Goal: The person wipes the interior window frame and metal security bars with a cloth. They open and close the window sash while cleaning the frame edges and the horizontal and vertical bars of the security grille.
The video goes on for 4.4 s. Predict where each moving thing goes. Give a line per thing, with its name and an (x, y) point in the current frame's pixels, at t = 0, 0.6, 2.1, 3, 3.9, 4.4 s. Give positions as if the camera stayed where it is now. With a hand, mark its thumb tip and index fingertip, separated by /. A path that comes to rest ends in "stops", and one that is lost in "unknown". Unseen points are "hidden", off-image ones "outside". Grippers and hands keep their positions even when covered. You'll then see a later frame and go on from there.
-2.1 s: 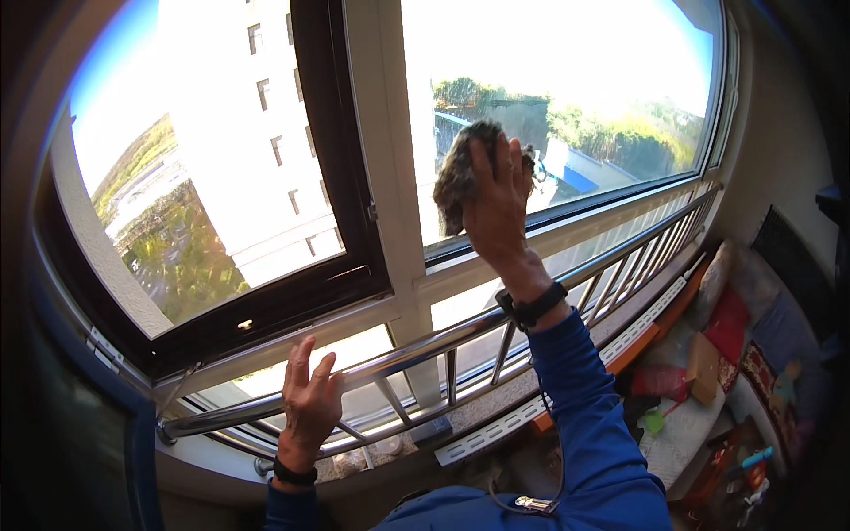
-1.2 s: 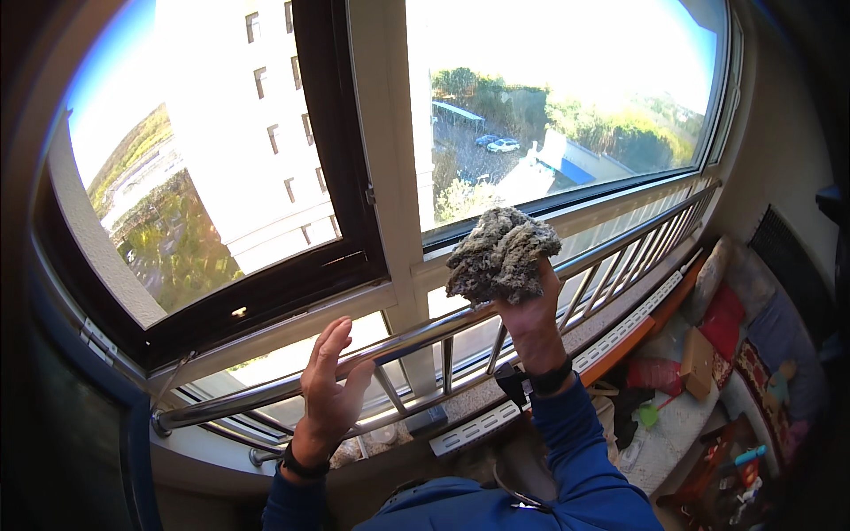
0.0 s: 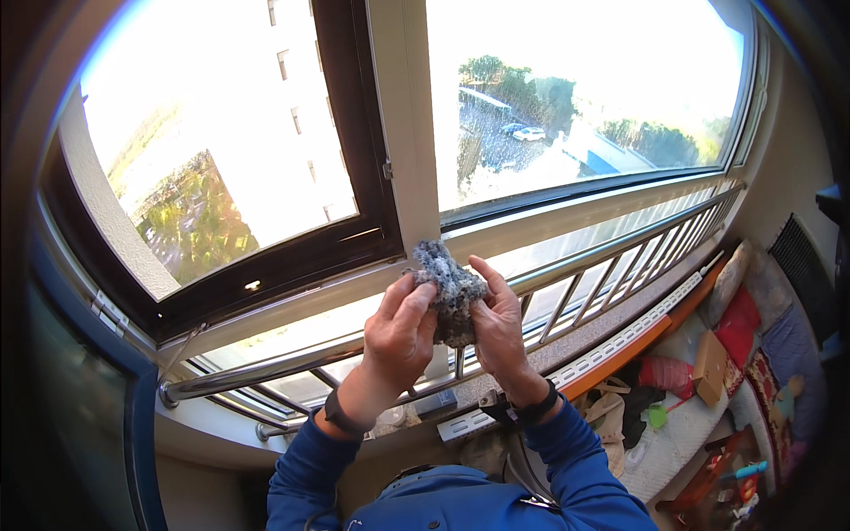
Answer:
gray fluffy cleaning cloth: (449, 289) (466, 271) outside hidden (396, 70) hidden
left hand: (428, 305)/(431, 288) (435, 333)/(432, 274) (328, 342)/(321, 322) (322, 346)/(314, 332) stops
right hand: (462, 292)/(466, 259) (470, 271)/(471, 244) unknown

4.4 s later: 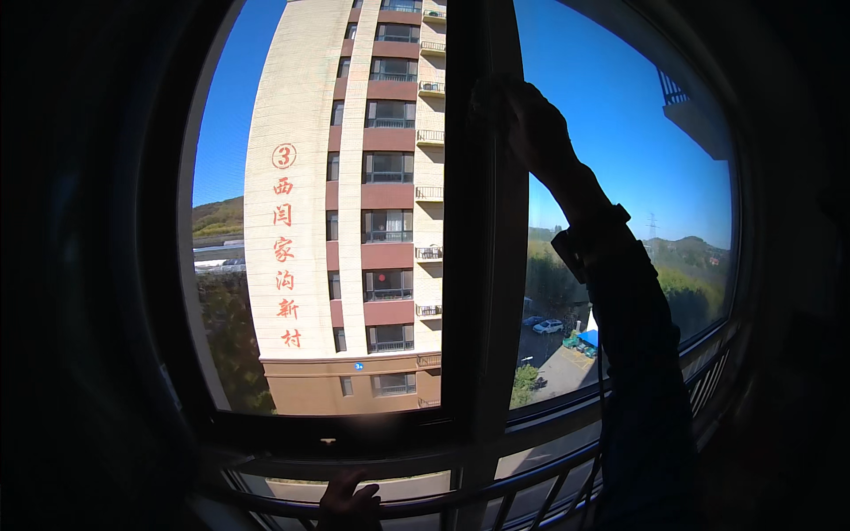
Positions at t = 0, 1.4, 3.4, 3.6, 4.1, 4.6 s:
gray fluffy cleaning cloth: (491, 101) (490, 241) (486, 161) (479, 245) (480, 284) (422, 412)
left hand: (379, 503)/(375, 489) (330, 513)/(323, 502) (320, 493)/(321, 484) (312, 491)/(315, 482) stops
right hand: (499, 107)/(493, 82) (502, 253)/(494, 231) (497, 173)/(497, 162) (481, 259)/(493, 240) (484, 306)/(492, 280) (428, 430)/(430, 410)

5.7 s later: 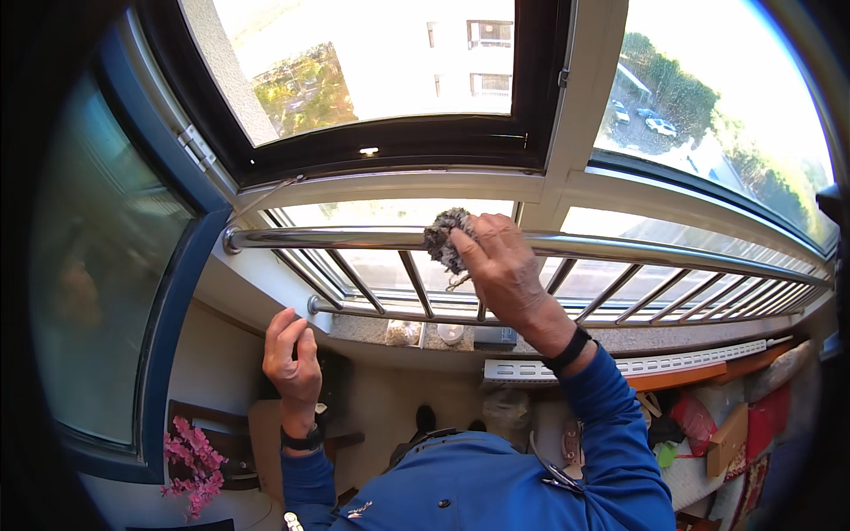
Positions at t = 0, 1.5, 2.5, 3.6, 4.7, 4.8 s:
gray fluffy cleaning cloth: (449, 239) (587, 190) (273, 185) (141, 47) (215, 162) (228, 195)
hinged glass window sash with handle: (113, 279) (113, 279) (103, 294) (46, 223) (46, 251) (43, 249)
left hand: (302, 332)/(301, 322) (284, 375)/(283, 367) (172, 462)/(167, 438) (108, 468)/(104, 440) (127, 465)/(125, 435) (142, 456)/(136, 433)
right hand: (478, 249)/(465, 227) (587, 190)/(600, 185) (271, 177)/(274, 162) (146, 41)/(153, 15) (200, 129)/(204, 118) (219, 173)/(217, 165)

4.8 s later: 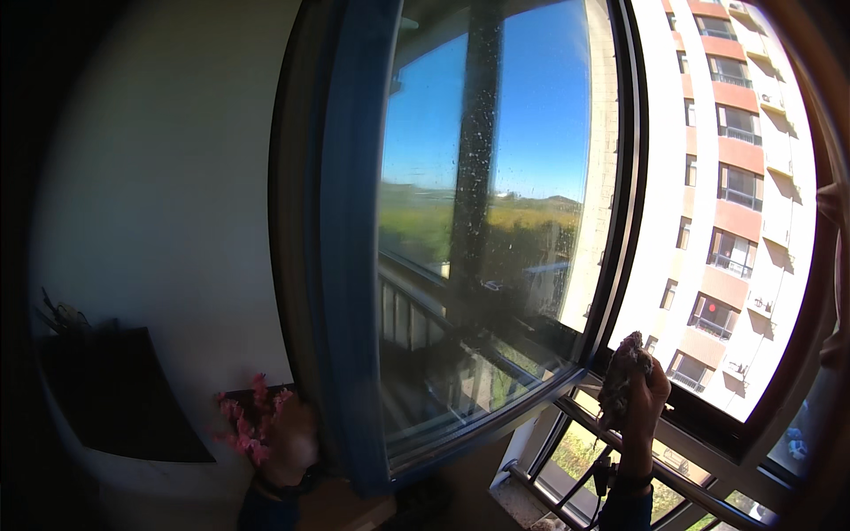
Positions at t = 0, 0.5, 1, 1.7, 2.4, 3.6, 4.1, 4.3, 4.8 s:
gray fluffy cleaning cloth: (623, 376) (669, 349) hidden (811, 143) (792, 467) (750, 459) (727, 501) (718, 514) (773, 473)
hinged glass window sash with handle: (471, 219) (517, 194) (570, 215) (652, 259) (675, 275) (692, 247) (641, 370) (635, 359) (695, 229)
left hand: (311, 404)/(317, 384) (372, 478)/(399, 420) (478, 520)/(480, 475) outside/(592, 481) outside/(645, 484) outside/(671, 477) outside/(679, 468) outside/(687, 463) outside/(675, 481)
right hand: (634, 360)/(627, 352) (688, 317)/(676, 302) unknown

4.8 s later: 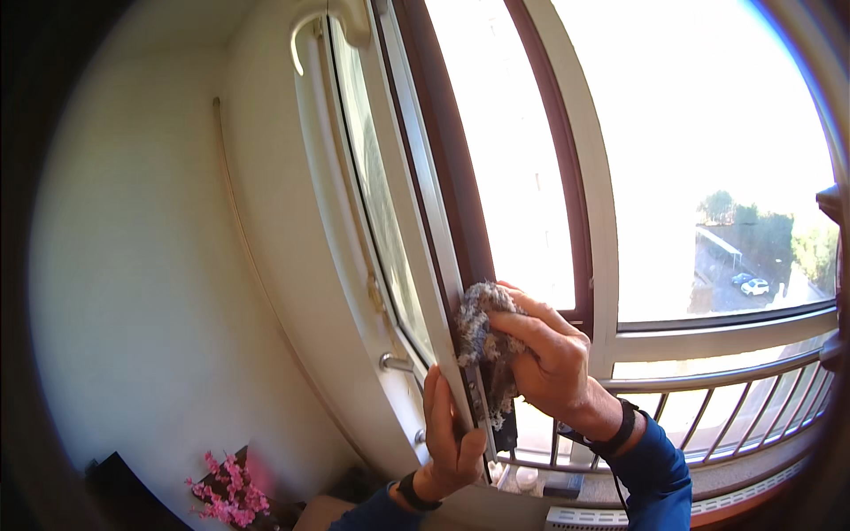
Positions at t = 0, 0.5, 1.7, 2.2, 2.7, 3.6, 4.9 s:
gray fluffy cleaning cloth: (486, 339) (435, 35) (492, 172) (617, 308) (619, 357) (576, 314) (568, 312)
hinged glass window sash with handle: (392, 199) (408, 161) (424, 153) (444, 162) (471, 166) (474, 172) (475, 171)
left hand: (477, 431)/(438, 379) (498, 436)/(452, 378) (517, 438)/(470, 388) (560, 399)/(519, 353) (583, 346)/(567, 304) (518, 109)/(495, 74) (555, 68)/(559, 81)
right hand: (507, 319)/(482, 298) (445, 14)/outside (510, 170)/(483, 144) (605, 314)/(615, 289) (611, 354)/(626, 329) (581, 308)/(581, 288) (575, 310)/(578, 290)

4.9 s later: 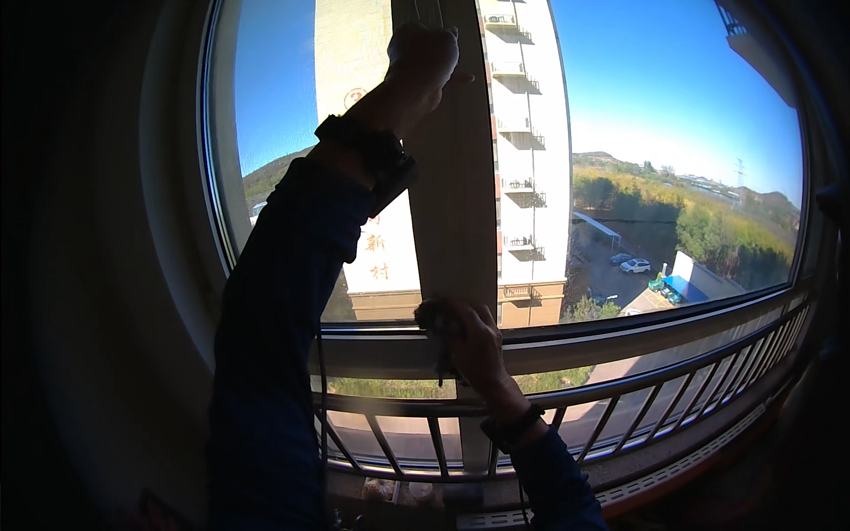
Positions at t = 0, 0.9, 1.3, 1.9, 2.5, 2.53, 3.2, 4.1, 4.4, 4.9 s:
gray fluffy cleaning cloth: (436, 325) (414, 162) (424, 154) (446, 182) (486, 111) (483, 98) (321, 336) (393, 86) (368, 24) outside
left hand: (446, 24)/(447, 42) (361, 410)/(358, 401) (348, 393)/(344, 380) (359, 393)/(353, 379) (358, 391)/(352, 379) (358, 391)/(352, 378) (334, 349)/(350, 337) (319, 393)/(313, 372) (331, 396)/(327, 382) (327, 394)/(325, 388)
right hand: (444, 323)/(447, 299) (434, 177)/(423, 150) (447, 161)/(434, 135) (458, 173)/(447, 162) (487, 130)/(492, 98) (489, 117)/(494, 85) (328, 367)/(319, 326) (406, 85)/(405, 67) (364, 9)/(363, 3) outside

